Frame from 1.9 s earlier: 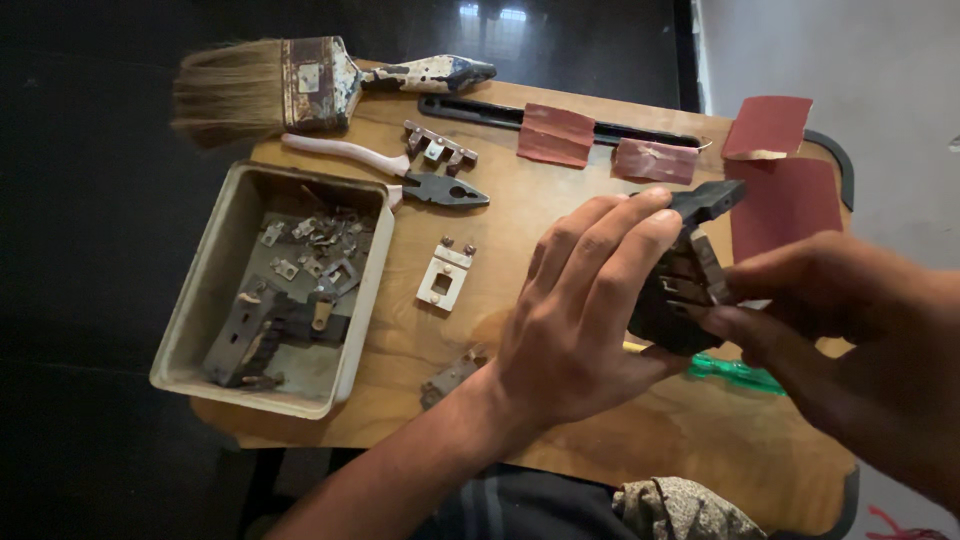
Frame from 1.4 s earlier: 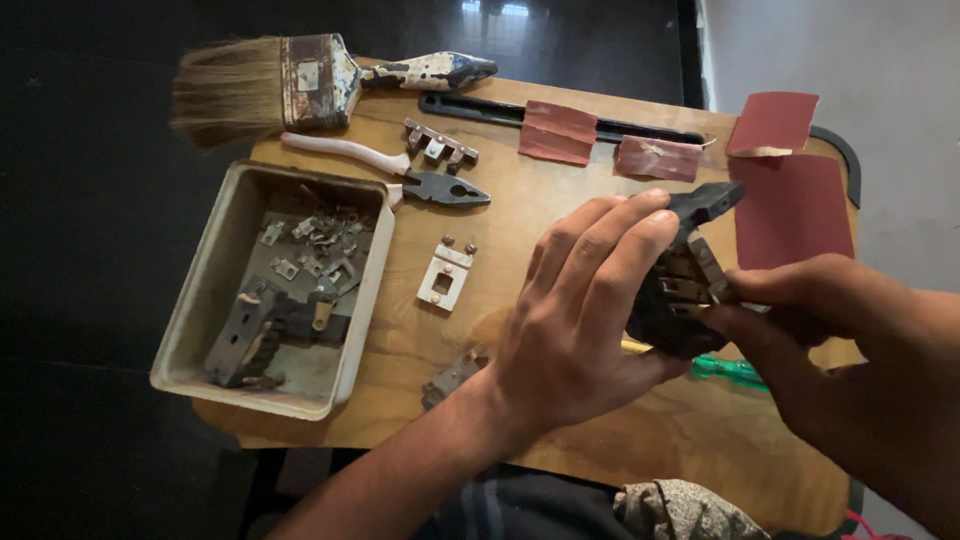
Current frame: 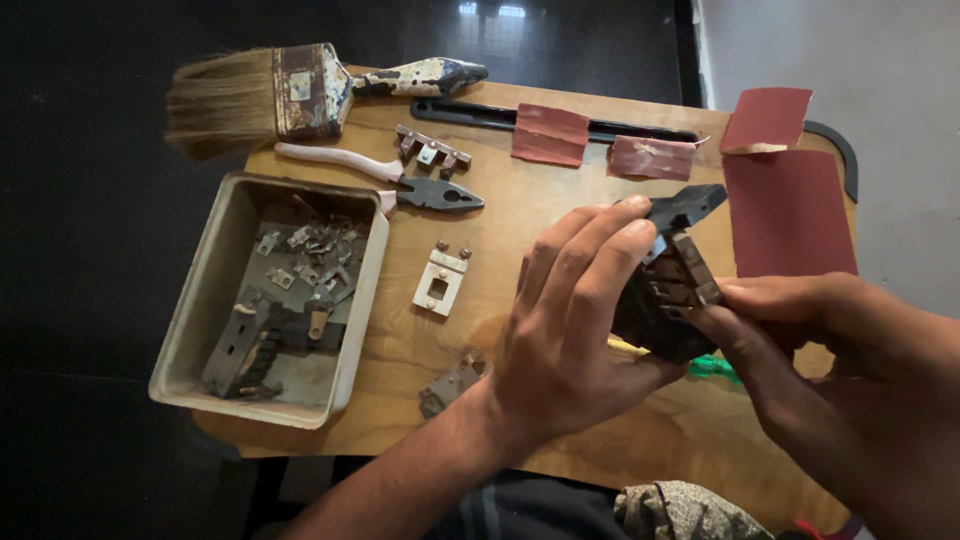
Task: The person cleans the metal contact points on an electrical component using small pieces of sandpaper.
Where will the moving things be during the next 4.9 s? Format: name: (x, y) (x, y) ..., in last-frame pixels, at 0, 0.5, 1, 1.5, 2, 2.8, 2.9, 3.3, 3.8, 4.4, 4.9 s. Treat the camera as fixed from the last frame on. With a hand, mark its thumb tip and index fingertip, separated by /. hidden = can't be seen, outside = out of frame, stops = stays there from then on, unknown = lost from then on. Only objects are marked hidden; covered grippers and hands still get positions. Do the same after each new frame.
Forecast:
black plastic contactor housing: (667, 276) (661, 278) (621, 267) (616, 271) (611, 271) (603, 265) stops
left hand: (692, 340)/(637, 231) (697, 343)/(634, 238) (647, 307)/(606, 230) (631, 311)/(605, 243) (619, 327)/(608, 241) (604, 307)/(566, 208) (607, 303)/(568, 206) (616, 341)/(566, 205) (618, 338)/(575, 197) (605, 307)/(586, 207) (614, 291)/(581, 206)
right hand: (716, 312)/(733, 286) (712, 330)/(722, 310) (657, 299)/(666, 253) (648, 309)/(638, 289) (640, 310)/(629, 290) (630, 316)/(624, 294) (632, 318)/(624, 294) (635, 312)/(627, 283) (640, 306)/(629, 288) (636, 306)/(630, 290) (632, 303)/(626, 290)

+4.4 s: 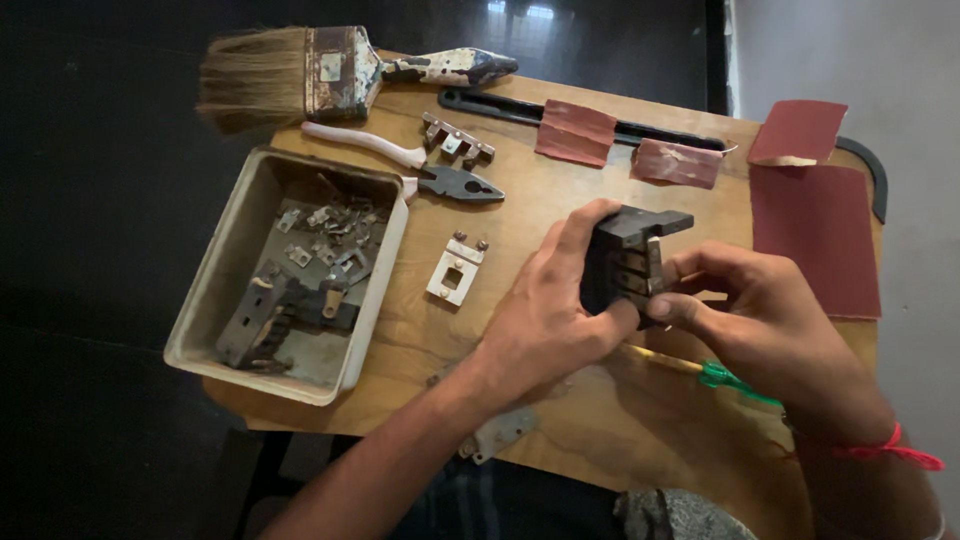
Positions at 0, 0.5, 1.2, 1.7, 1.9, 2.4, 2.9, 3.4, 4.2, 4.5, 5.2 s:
black plastic contactor housing: (627, 266) (626, 265) (623, 267) (620, 263) (620, 264) (621, 265) (629, 261) (658, 240) (673, 225) (666, 222) (658, 218)
left hand: (626, 305)/(612, 203) (635, 290)/(607, 202) (627, 292)/(601, 200) (613, 269)/(598, 205) (611, 270)/(601, 206) (614, 291)/(606, 200) (613, 306)/(586, 192) (637, 315)/(599, 167) (656, 287)/(616, 166) (641, 284)/(622, 170) (642, 260)/(616, 165)
right hand: (656, 307)/(650, 290) (652, 304)/(646, 291) (647, 296)/(648, 285) (642, 288)/(647, 287) (640, 288)/(646, 287) (650, 293)/(654, 286) (662, 295)/(667, 279) (676, 304)/(685, 270) (682, 295)/(695, 258) (669, 288)/(680, 265) (673, 272)/(679, 250)

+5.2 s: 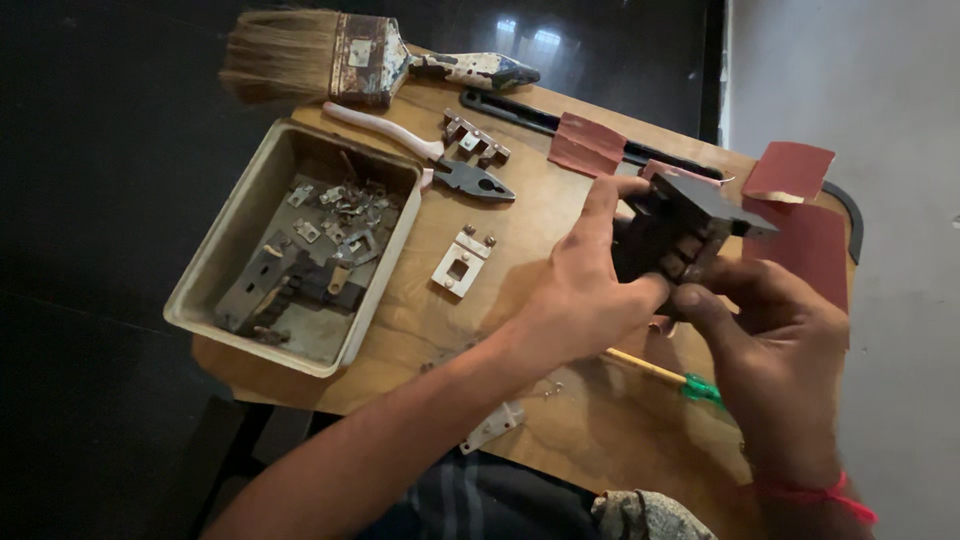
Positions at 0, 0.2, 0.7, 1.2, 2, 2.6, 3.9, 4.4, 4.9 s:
black plastic contactor housing: (678, 240) (692, 242) (705, 253) (699, 256) (702, 260) (708, 276) (715, 267) (726, 261) (708, 254)
left hand: (660, 277)/(644, 186) (655, 302)/(659, 187) (683, 307)/(681, 204) (663, 295)/(667, 222) (683, 283)/(671, 206) (668, 281)/(672, 206) (699, 285)/(681, 209) (704, 276)/(693, 202) (699, 264)/(679, 213)
right hand: (686, 293)/(693, 272) (698, 290)/(710, 276) (698, 299)/(710, 279) (690, 302)/(694, 284) (687, 301)/(700, 297) (692, 318)/(749, 227) (698, 289)/(723, 231) (715, 287)/(760, 213) (697, 273)/(743, 203)

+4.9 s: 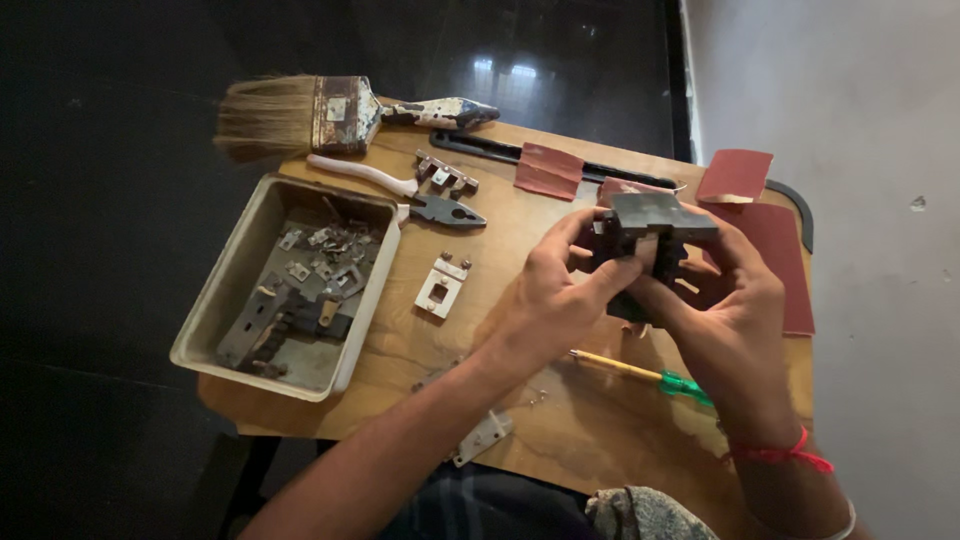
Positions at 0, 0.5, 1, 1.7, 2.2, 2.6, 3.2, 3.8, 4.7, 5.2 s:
black plastic contactor housing: (645, 252) (653, 244) (645, 247) (696, 359) (669, 337) (671, 341) (676, 357) (688, 368) (684, 358) (697, 375)
left hand: (637, 262)/(620, 219) (646, 245)/(633, 221) (644, 256)/(621, 214) (668, 364)/(668, 315) (646, 332)/(661, 304) (649, 330)/(670, 305) (670, 343)/(682, 316) (685, 340)/(698, 325) (665, 345)/(673, 343) (695, 354)/(698, 347)
right hand: (633, 270)/(667, 205) (637, 257)/(664, 200) (643, 271)/(675, 200) (697, 338)/(790, 328) (654, 312)/(750, 263) (650, 336)/(722, 299) (658, 328)/(717, 299) (686, 352)/(737, 308) (693, 305)/(728, 250) (696, 322)/(728, 262)

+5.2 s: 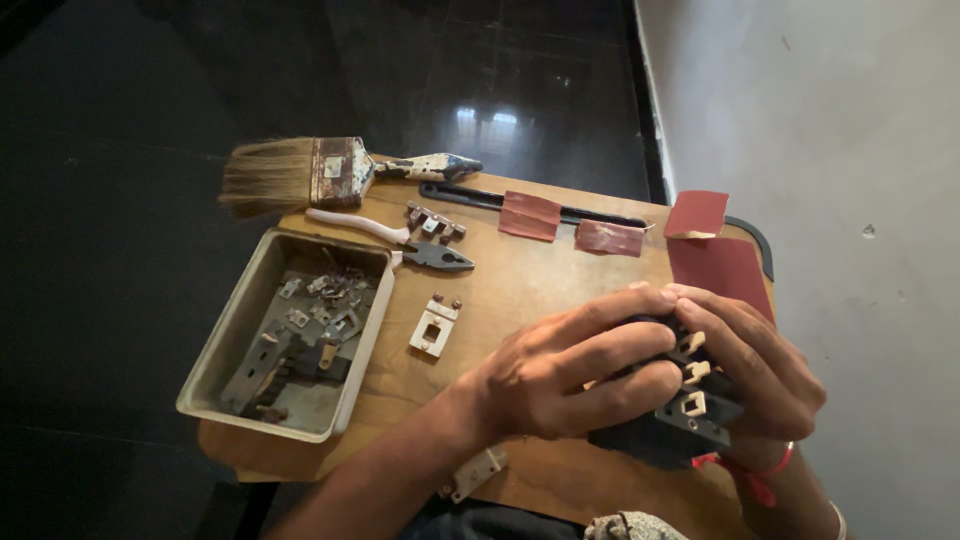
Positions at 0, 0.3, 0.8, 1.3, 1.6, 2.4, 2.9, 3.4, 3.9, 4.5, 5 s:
black plastic contactor housing: (670, 396) (670, 397) (651, 368) (640, 377) (632, 368) (599, 304) (554, 274) (538, 250) (526, 259) stops
E-shaped metal core: (435, 222) (435, 222) (435, 222) (435, 222) (435, 222) (435, 222) (435, 222) (435, 222) hidden hidden (429, 129)
left hand: (667, 377)/(668, 370) (662, 381)/(664, 373) (655, 356)/(661, 349) (654, 355)/(659, 340) (638, 343)/(642, 309) (588, 310)/(579, 278) (577, 298)/(539, 265) (534, 266)/(520, 210) (483, 217)/(474, 187) (436, 233)/(435, 221) (434, 102)/(445, 107)
right hand: (667, 348)/(690, 293) (665, 351)/(688, 297) (650, 370)/(707, 371) (649, 373)/(699, 359) (623, 355)/(673, 318) (608, 307)/(611, 261) (591, 300)/(608, 241) (584, 306)/(595, 264) (601, 304)/(606, 274) (572, 335)/(570, 315) (525, 380)/(496, 342)

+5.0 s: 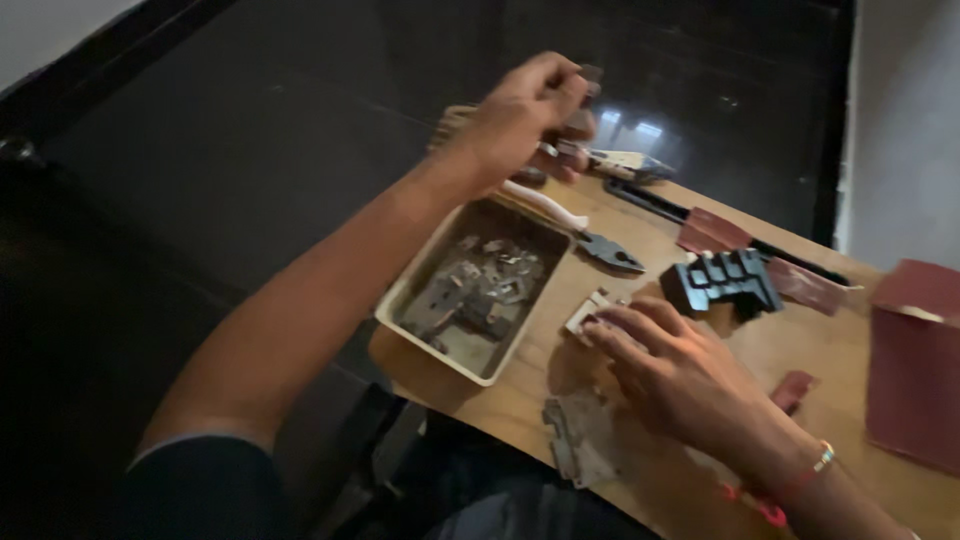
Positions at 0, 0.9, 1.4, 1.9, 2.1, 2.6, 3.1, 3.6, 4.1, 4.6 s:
E-shaped metal core: (578, 112) (529, 218) (457, 247) stops
small square metal frame: hidden hidden (769, 368) (687, 324) (696, 321) (744, 335) (755, 318) (751, 328) hidden hidden
small folded sandpaper piece: (790, 391) (790, 391) (790, 391) (744, 319) (757, 308) (845, 296) (872, 301) (846, 313) (847, 301) (862, 309)
left hand: (583, 88)/(588, 95) (547, 267)/(528, 241) (709, 369)/(694, 351) (683, 316)/(686, 329) (684, 312)/(691, 328) (736, 336)/(747, 332) (749, 328)/(754, 325) (738, 329)/(752, 339) (719, 350)/(713, 350) (726, 356)/(721, 356)
right hand: (615, 375)/(594, 332) (590, 295)/(590, 287) (790, 371)/(795, 364) (721, 339)/(760, 329) (726, 332)/(739, 318) (777, 323)/(803, 328) (795, 328)/(823, 334) (779, 340)/(801, 336) (767, 333)/(787, 328) (768, 341)/(787, 335)

